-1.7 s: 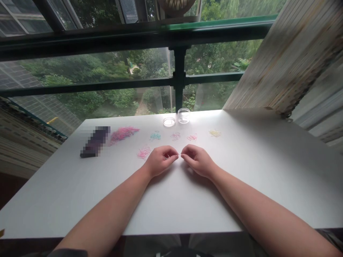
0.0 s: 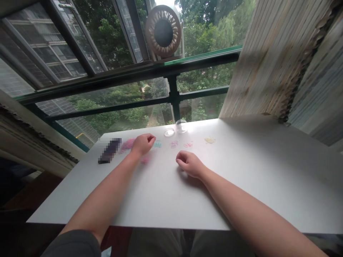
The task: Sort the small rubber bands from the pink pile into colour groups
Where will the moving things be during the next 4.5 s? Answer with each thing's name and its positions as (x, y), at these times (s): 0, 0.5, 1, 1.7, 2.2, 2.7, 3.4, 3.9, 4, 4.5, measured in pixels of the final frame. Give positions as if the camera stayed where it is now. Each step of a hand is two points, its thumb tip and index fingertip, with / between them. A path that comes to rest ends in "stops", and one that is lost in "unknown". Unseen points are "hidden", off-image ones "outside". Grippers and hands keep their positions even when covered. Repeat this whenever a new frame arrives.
small purple rubber band: hidden hidden hidden hidden (170, 156) (174, 166) stops
left hand: (155, 139)/(155, 140) (125, 157)/(127, 159) (127, 158)/(127, 159) (126, 153)/(126, 155) (167, 158)/(169, 158) (172, 169)/(173, 170) (171, 167)/(172, 167) stops

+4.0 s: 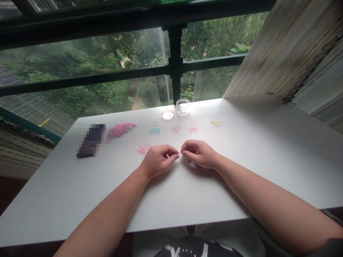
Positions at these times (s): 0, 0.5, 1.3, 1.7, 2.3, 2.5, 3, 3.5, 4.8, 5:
small purple rubber band: (180, 154) (180, 154) (179, 154) (180, 155) (180, 156) (180, 156) (180, 155) (180, 156) (177, 151) (171, 137)
left hand: (177, 156)/(178, 156) (177, 156)/(178, 156) (177, 156)/(178, 158) (177, 156)/(179, 158) (178, 158)/(179, 157) (178, 157)/(179, 158) (178, 156)/(179, 158) (178, 156)/(178, 158) (171, 151)/(172, 153) (169, 138)/(170, 140)

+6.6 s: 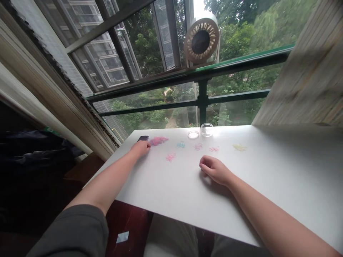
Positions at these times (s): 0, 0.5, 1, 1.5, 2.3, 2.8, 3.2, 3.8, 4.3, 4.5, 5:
small purple rubber band: hidden hidden hidden (173, 145) (201, 161) stops
left hand: (149, 148)/(150, 147) (147, 149)/(147, 149) (148, 149)/(147, 150) (172, 146)/(172, 146) (200, 162)/(201, 162) stops

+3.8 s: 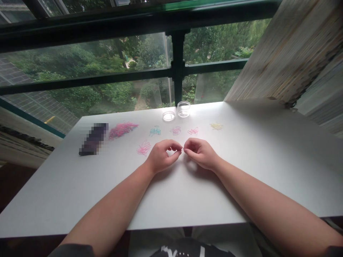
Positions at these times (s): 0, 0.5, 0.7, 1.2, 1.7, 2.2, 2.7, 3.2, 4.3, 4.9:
small purple rubber band: (183, 149) (183, 150) (183, 150) (183, 149) (182, 148) (175, 126) (170, 124) (172, 123) (174, 131) hidden
left hand: (179, 153)/(182, 151) (180, 152)/(181, 149) (180, 152)/(181, 149) (179, 152)/(180, 150) (179, 148)/(181, 149) (174, 127)/(175, 127) (170, 125)/(169, 125) (171, 124)/(171, 124) (171, 131)/(174, 131) (170, 131)/(175, 128)

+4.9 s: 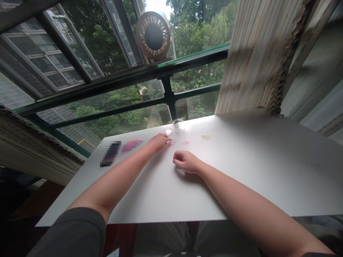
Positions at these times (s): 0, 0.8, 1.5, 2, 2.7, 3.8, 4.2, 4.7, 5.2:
left hand: (167, 143)/(172, 141) (165, 146)/(173, 141) (170, 143)/(173, 143) (169, 143)/(170, 142) (163, 138)/(166, 136) (169, 141)/(169, 142) (170, 142)/(171, 139) (169, 142)/(169, 141) (169, 143)/(170, 144)

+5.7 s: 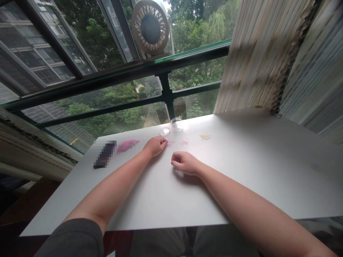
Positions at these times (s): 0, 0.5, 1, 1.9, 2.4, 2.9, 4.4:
left hand: (167, 143)/(168, 144) (161, 140)/(166, 138) (162, 144)/(163, 144) (162, 143)/(162, 146) (166, 143)/(165, 145) (162, 141)/(163, 142) (126, 153)/(128, 150)
right hand: (174, 164)/(174, 165) (174, 164)/(174, 165) (174, 164)/(174, 165) (174, 161)/(171, 158) (174, 162)/(172, 160) (174, 162)/(173, 162) (174, 163)/(174, 165)

